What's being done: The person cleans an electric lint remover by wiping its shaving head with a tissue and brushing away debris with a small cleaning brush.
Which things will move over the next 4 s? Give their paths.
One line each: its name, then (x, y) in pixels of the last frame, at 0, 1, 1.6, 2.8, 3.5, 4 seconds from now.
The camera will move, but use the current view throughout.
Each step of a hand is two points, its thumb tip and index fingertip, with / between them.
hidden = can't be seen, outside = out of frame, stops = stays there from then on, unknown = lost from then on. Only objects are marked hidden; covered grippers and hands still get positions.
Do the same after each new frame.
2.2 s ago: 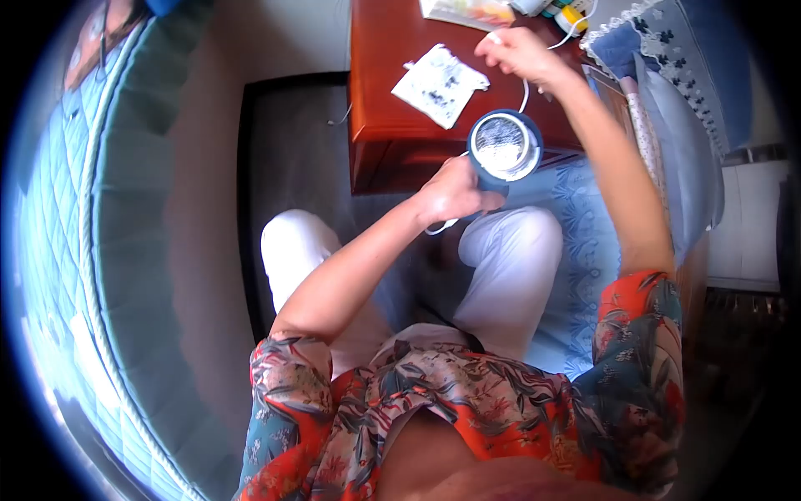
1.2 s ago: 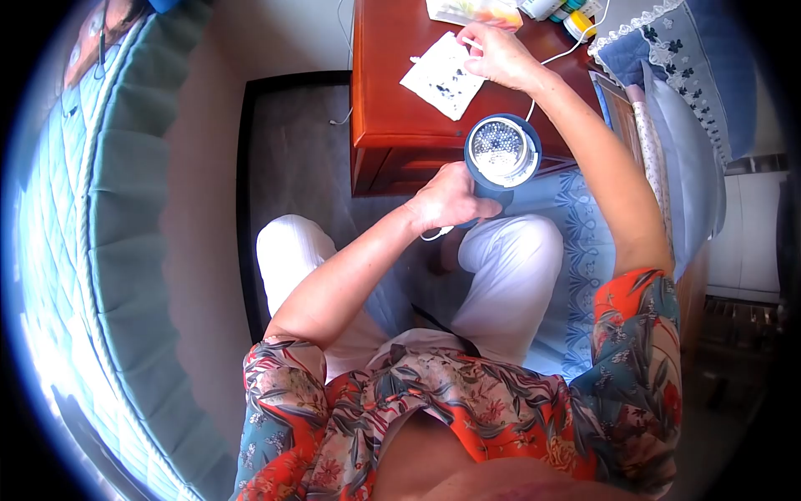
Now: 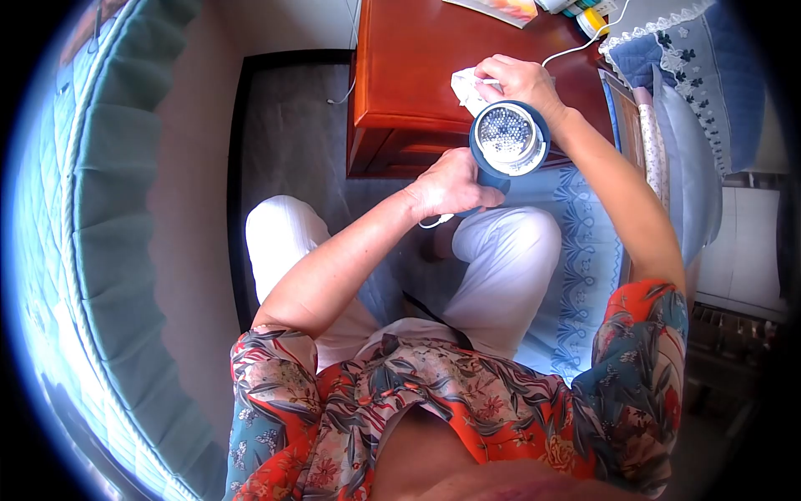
blue electric lint remover: (506, 150) (533, 150) (508, 129) (479, 135) (497, 135) (491, 128)
lint-soiled white tissue: (472, 88) (486, 59) (39, 219) (47, 219) stops
left hand: (496, 202)/(494, 191) (512, 213)/(515, 189) (494, 203)/(494, 179) (474, 191)/(468, 182) (490, 189)/(484, 178) (487, 184)/(481, 171)
right hand: (480, 85)/(479, 73) (515, 57)/(505, 50) (39, 206)/(37, 203) outside outside outside

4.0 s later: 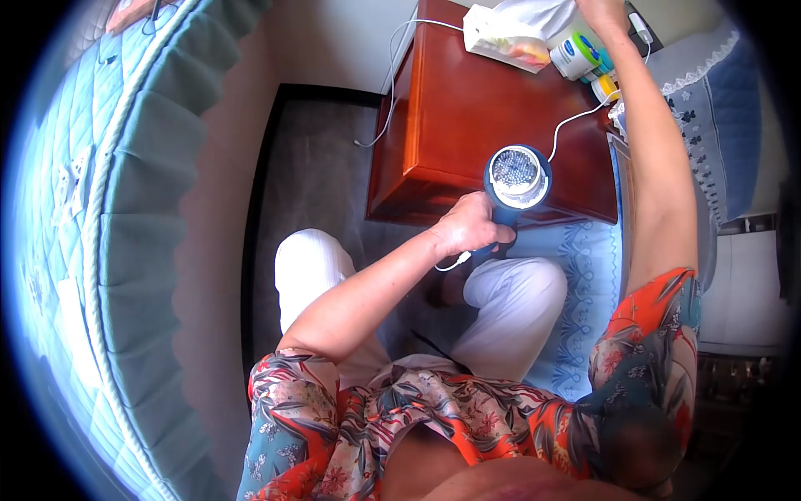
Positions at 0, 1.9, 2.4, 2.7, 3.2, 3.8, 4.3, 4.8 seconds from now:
blue electric lint remover: (516, 189) hidden (458, 174) (445, 208) (455, 191) (388, 164) (399, 155) (493, 197)
clean white tissue: (541, 15) (357, 206) (357, 206) (357, 206) (357, 206) (357, 206) (432, 221) (546, 248)
small white cleaning brush: hidden hidden (579, 259) (488, 273) hidden hidden hidden (561, 277)

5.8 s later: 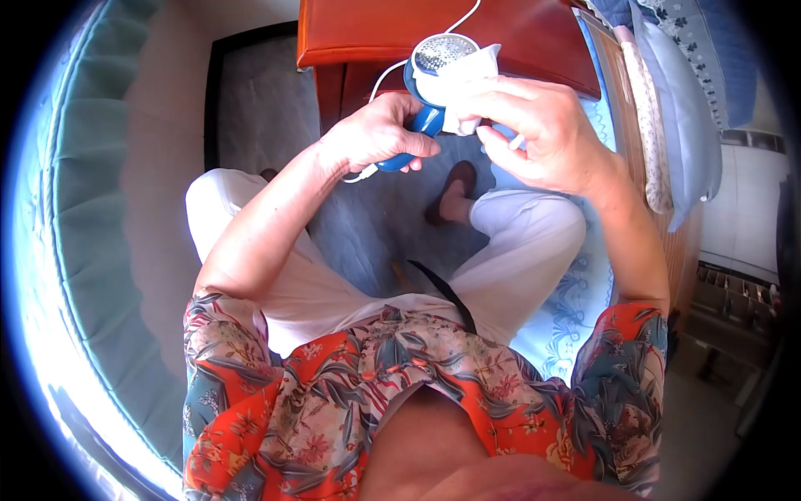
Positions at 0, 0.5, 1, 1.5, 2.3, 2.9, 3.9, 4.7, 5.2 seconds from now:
blue electric lint remover: (434, 88) (430, 78) (440, 73) (422, 59) (437, 59) (461, 47) outside (466, 15) (497, 51)
clean white tissue: (466, 81) (463, 74) (475, 64) (466, 48) (496, 77) (496, 75) (500, 14) (541, 30) outside
small white cleaning brush: (516, 142) hidden hidden hidden (560, 63) (552, 68) (586, 11) outside outside
left hand: (441, 150)/(439, 142) (452, 136)/(444, 119) (458, 92)/(449, 107) (451, 85)/(438, 102) (461, 91)/(443, 94) (463, 97)/(449, 85) (492, 34)/(454, 35) (488, 57)/(467, 58) (510, 94)/(487, 83)
right hand: (491, 123)/(475, 112) (477, 112)/(455, 95) (489, 101)/(463, 73) (474, 88)/(448, 65) (604, 19)/(560, 62) (556, 40)/(531, 59) outside/(580, 8) outside/(574, 2) outside

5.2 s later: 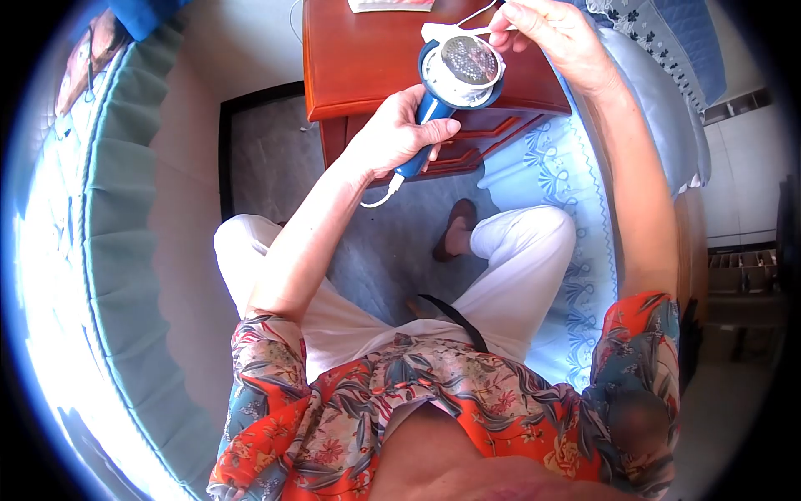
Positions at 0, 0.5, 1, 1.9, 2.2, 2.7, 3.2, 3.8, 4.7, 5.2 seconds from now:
blue electric lint remover: (449, 90) (444, 89) (434, 83) (445, 94) (441, 89) (434, 83) (433, 88) (438, 90) (442, 120) (442, 96)
clean white tissue: (439, 33) (423, 34) (403, 20) (403, 65) (401, 64) (399, 49) (398, 44) (388, 75) (332, 68) (452, 53)
small white cleaning brush: (488, 30) (478, 12) (485, 16) (447, 39) (418, 16) (496, 31) (460, 52) (498, 19) (483, 29) (476, 34)
left hand: (465, 124)/(447, 119) (446, 125)/(430, 116) (434, 115)/(419, 106) (435, 123)/(419, 101) (431, 122)/(413, 101) (426, 113)/(406, 97) (419, 120)/(401, 98) (427, 121)/(410, 93) (434, 141)/(418, 117) (429, 127)/(414, 104)
right hand: (507, 12)/(493, 27) (459, 14)/(459, 24) (434, 25)/(437, 35) (434, 48)/(454, 53) (432, 19)/(430, 24) (488, 24)/(490, 36) (462, 35)/(465, 49) outside/(505, 5) (331, 65)/(328, 61) (465, 44)/(465, 44)

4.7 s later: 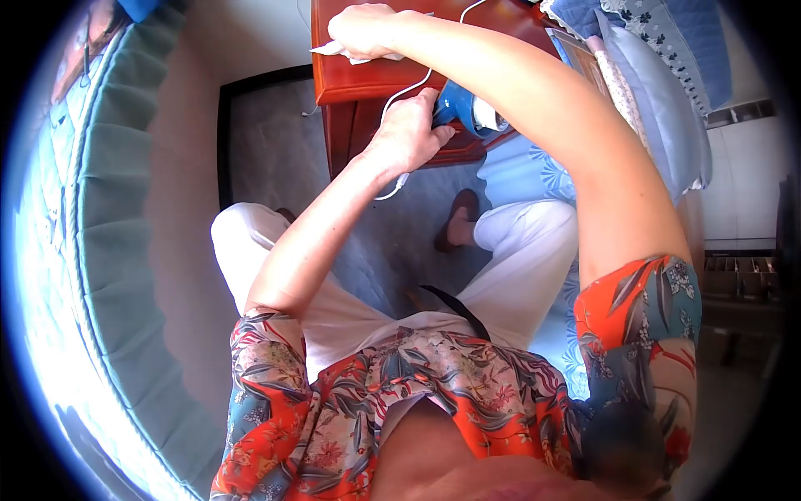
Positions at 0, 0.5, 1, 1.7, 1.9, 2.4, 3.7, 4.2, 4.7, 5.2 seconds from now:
blue electric lint remover: (459, 110) (460, 86) (452, 100) (427, 97) (451, 75) (445, 87) (420, 53) (413, 46) (410, 44) (415, 49)
clean white tissue: (344, 51) (476, 43) (458, 56) (471, 80) (550, 43) (456, 58) (452, 79) (446, 71) (470, 82) (469, 85)
small white cleaning brush: (513, 21) (503, 26) (513, 67) (523, 136) (574, 18) (488, 58) hidden hidden (516, 106) (500, 49)
left hand: (450, 131)/(434, 105) (445, 117)/(430, 92) (441, 121)/(429, 100) (442, 110)/(430, 99) (445, 108)/(428, 102) (443, 108)/(423, 90) (429, 80)/(419, 80) (427, 77)/(412, 81) (428, 74)/(419, 78) (433, 77)/(421, 80)
right hand: (343, 48)/(339, 44) (492, 35)/(492, 35) (486, 74)/(474, 69) (516, 109)/(502, 98) (582, 30)/(574, 23) (475, 61)/(461, 58) (463, 58)/(456, 59) (457, 51)/(451, 50) (501, 51)/(486, 54) (477, 46)/(475, 38)

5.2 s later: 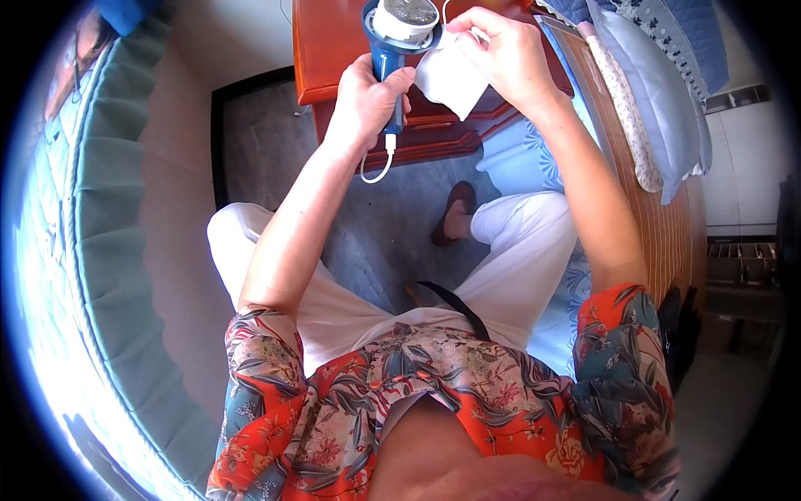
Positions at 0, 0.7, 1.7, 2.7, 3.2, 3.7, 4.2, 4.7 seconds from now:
blue electric lint remover: (394, 43) (396, 49) (383, 45) (423, 60) (428, 58) (398, 45) (396, 43) (387, 47)
clean white tissue: (452, 75) (437, 80) (412, 75) (487, 47) (496, 43) (445, 73) (423, 78) (400, 82)
small white cleaning brush: (481, 36) (463, 49) hidden hidden (526, 37) (458, 47) (458, 56) (425, 57)
left hand: (414, 69)/(402, 73) (417, 70)/(408, 76) (403, 63)/(398, 72) (434, 90)/(424, 90) (441, 88)/(431, 93) (422, 71)/(413, 77) (418, 66)/(408, 73) (414, 71)/(386, 72)
right hand: (456, 34)/(454, 26) (429, 46)/(427, 37) (409, 44)/(408, 34) (458, 12)/(459, 13) (459, 12)/(460, 11) (444, 36)/(438, 26) (428, 46)/(427, 32) (401, 47)/(397, 32)

